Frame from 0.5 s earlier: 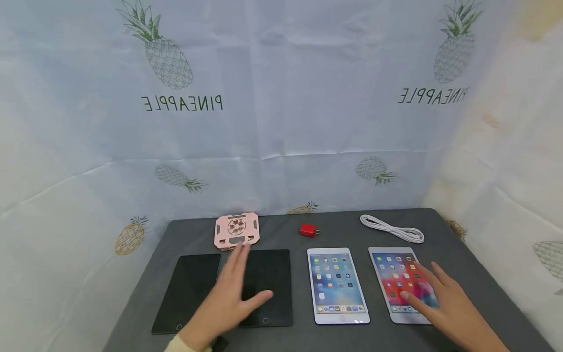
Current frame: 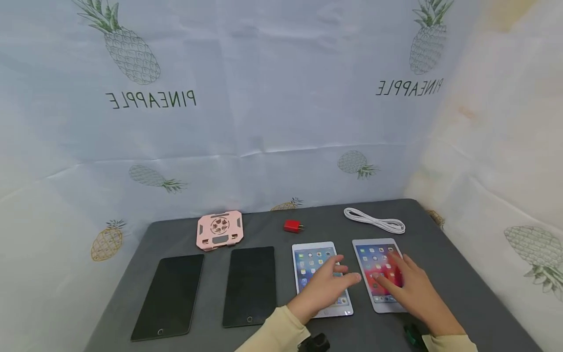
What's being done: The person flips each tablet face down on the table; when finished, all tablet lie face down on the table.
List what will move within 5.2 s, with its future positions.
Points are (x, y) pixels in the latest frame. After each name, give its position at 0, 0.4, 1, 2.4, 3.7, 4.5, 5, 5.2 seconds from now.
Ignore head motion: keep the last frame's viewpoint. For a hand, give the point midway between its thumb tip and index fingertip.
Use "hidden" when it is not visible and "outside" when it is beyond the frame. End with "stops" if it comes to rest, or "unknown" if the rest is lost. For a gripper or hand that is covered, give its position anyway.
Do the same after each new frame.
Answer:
gold tablet with white front and red wallpaper: (384, 274) (384, 274) (386, 273) (381, 270) (385, 267) (390, 265) (397, 265) (398, 266)
left hand: (354, 268) (371, 267) (376, 268) (366, 263) (373, 263) stops
right hand: (386, 268) (393, 269) (386, 274) (377, 277) (381, 261) (396, 255) (412, 256) (420, 258)

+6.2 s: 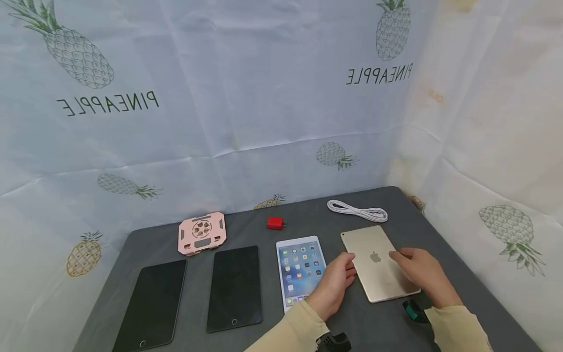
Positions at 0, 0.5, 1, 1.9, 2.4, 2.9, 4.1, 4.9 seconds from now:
left hand: (356, 259) (357, 259) (314, 249) (276, 261) (275, 259) (273, 255) (283, 253) (289, 264)
right hand: (400, 256) (392, 261) (349, 245) (312, 263) (309, 264) (302, 265) (293, 263) (305, 253)

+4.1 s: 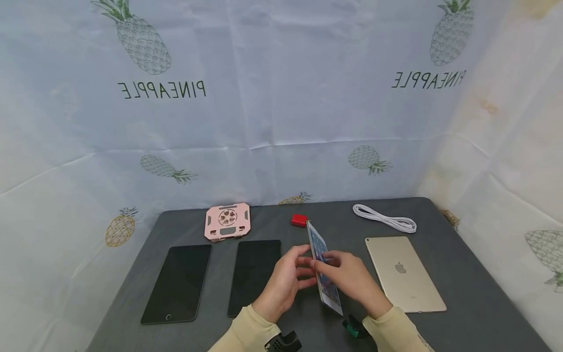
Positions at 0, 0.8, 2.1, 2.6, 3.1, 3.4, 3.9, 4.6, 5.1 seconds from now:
gold tablet with white front and blue wallpaper: (325, 269) (330, 265) (336, 273) (336, 276) (334, 277) (334, 276) (332, 277) stops
left hand: (309, 250) (313, 261) (306, 262) (306, 263) (305, 262) (304, 261) (304, 259) (303, 259) (267, 257)
right hand: (317, 261) (331, 252) (355, 265) (354, 267) (349, 270) (347, 268) (346, 270) (345, 269) (319, 250)

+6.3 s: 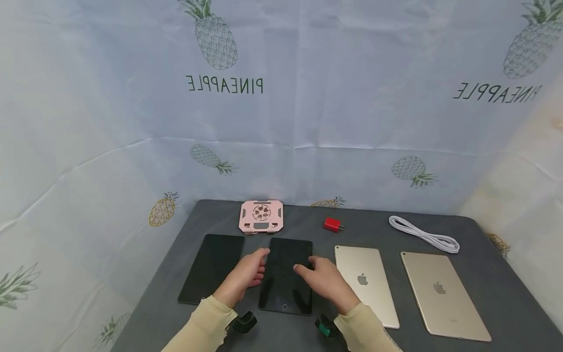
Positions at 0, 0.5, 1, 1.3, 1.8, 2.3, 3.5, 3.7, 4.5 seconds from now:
left hand: (265, 259) (264, 258) (260, 252) (263, 248) (273, 241) (278, 245) (280, 260) (279, 259) (273, 259)
right hand: (302, 266) (301, 265) (296, 266) (292, 266) (283, 258) (284, 257) (302, 256) (301, 257) (307, 265)

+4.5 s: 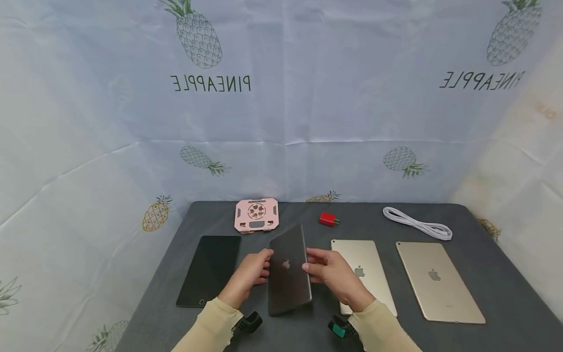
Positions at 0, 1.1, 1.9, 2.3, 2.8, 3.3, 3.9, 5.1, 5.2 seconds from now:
left hand: (269, 257) (265, 253) (267, 253) (267, 253) (267, 252) (262, 254) (190, 262) (183, 258) (183, 255)
right hand: (303, 261) (308, 270) (306, 269) (306, 270) (306, 270) (304, 266) (233, 265) (215, 269) (214, 268)

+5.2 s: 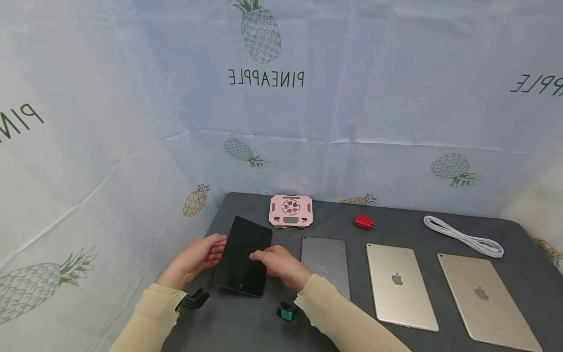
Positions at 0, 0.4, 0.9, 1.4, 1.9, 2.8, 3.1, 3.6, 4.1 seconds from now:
gray tablet with black front: (245, 256) (251, 252) (254, 252) (256, 251) (264, 253) (263, 260) (264, 261) (261, 263) (257, 266)
left hand: (224, 242) (237, 236) (244, 237) (250, 239) (248, 244) (243, 244) (244, 244) (240, 245) (236, 246)
right hand: (253, 258) (248, 250) (248, 249) (249, 248) (262, 247) (274, 255) (285, 253) (280, 256) (273, 261)

